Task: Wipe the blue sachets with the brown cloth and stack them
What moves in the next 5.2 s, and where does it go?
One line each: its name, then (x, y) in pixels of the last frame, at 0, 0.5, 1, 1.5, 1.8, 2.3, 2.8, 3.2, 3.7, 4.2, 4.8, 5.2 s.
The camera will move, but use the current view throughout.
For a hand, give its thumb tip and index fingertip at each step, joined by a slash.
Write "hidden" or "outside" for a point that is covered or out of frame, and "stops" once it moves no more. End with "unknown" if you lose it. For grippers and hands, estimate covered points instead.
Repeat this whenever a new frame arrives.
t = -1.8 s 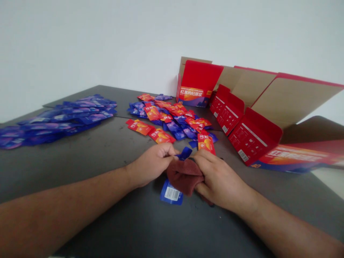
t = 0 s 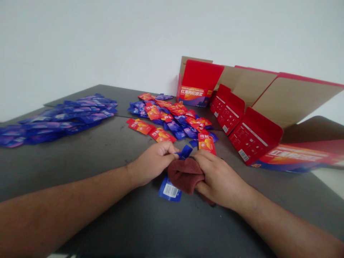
brown cloth: (186, 175) (190, 164) (186, 176) (185, 175) (183, 184) (188, 170) (185, 178) (183, 183) (187, 174) (188, 170) (186, 175) (187, 171)

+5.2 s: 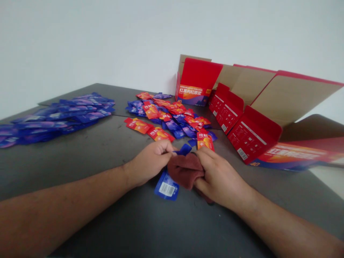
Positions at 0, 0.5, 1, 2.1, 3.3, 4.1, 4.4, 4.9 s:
brown cloth: (185, 171) (188, 166) (191, 158) (182, 190) (182, 181) (182, 189) (186, 171) (183, 181)
blue sachet with barcode: (171, 176) (172, 178) (177, 180) (176, 171) (177, 173) stops
left hand: (178, 155)/(172, 157) (177, 157)/(171, 160) (178, 161)/(174, 164) (176, 152)/(171, 157) (178, 155)/(173, 159) stops
right hand: (196, 174)/(191, 168) (198, 170)/(197, 167) (199, 164)/(197, 158) (191, 183)/(186, 178) (193, 176)/(190, 171) (191, 181)/(187, 176) (195, 175)/(191, 170) (193, 177)/(191, 173)

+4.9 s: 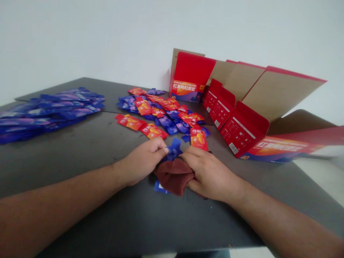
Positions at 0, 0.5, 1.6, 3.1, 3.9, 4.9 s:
brown cloth: (175, 176) (176, 172) (175, 178) (177, 167) (180, 158) (180, 158)
right hand: (185, 172)/(183, 168) (187, 171)/(184, 166) (186, 172)/(182, 167) (187, 169)/(185, 164) (189, 165)/(187, 161) (189, 165)/(186, 160)

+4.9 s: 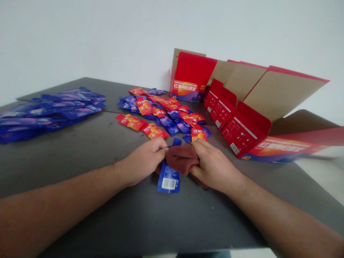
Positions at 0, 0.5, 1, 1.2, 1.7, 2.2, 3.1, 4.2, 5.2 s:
brown cloth: (182, 158) (178, 173) (179, 166) (178, 172) (179, 166) (179, 168) (178, 173) (179, 169) (177, 177)
right hand: (191, 166)/(188, 161) (188, 171)/(185, 165) (189, 169)/(186, 164) (188, 171)/(185, 166) (189, 169)/(186, 164) (188, 171)/(184, 165) (188, 172)/(183, 166) (188, 171)/(185, 165) (187, 173)/(183, 167)

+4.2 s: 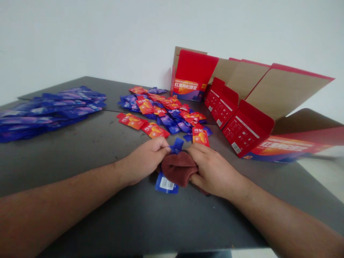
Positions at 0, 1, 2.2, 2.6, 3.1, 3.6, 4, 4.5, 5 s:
brown cloth: (180, 168) (178, 176) (181, 163) (180, 166) (177, 177) (182, 159) (183, 158) (180, 167) (182, 158)

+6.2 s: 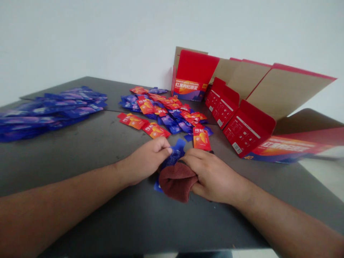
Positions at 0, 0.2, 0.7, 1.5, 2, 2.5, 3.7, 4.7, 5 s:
brown cloth: (177, 181) (179, 174) (177, 183) (180, 171) (183, 159) (178, 180) (180, 169) (179, 171) (182, 162)
right hand: (187, 177)/(181, 172) (188, 175)/(183, 169) (187, 177)/(181, 170) (190, 170)/(188, 164) (191, 167)/(191, 162) (188, 174)/(184, 168) (189, 172)/(187, 167) (191, 172)/(188, 167) (192, 166)/(190, 161)

